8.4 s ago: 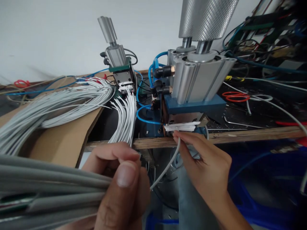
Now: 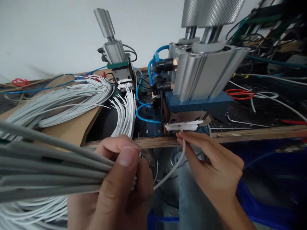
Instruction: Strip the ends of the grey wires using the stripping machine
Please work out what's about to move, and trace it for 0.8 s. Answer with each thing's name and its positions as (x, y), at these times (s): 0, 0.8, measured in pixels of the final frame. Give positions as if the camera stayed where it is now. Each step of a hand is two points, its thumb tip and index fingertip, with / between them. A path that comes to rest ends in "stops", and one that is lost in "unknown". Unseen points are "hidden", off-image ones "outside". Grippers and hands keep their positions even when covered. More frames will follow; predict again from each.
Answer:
left hand: (134, 141)/(136, 161) (134, 152)/(138, 162)

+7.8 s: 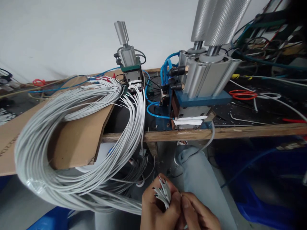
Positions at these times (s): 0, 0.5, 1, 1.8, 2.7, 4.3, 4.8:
bundle of grey wires: (164, 194) (163, 192) (163, 179) (115, 165) (120, 164) hidden hidden
single grey wire: hidden hidden (188, 203) (188, 158) (187, 156) (185, 170) hidden
left hand: (181, 192)/(174, 200) (182, 187)/(174, 197) (185, 176)/(178, 188) (155, 142)/(150, 136) (158, 136)/(152, 141) unknown

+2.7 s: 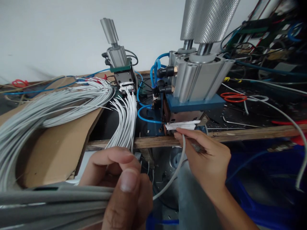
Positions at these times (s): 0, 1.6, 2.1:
single grey wire: (179, 166) (177, 187) hidden
right hand: (179, 135)/(175, 131) (176, 177)/(161, 173) unknown

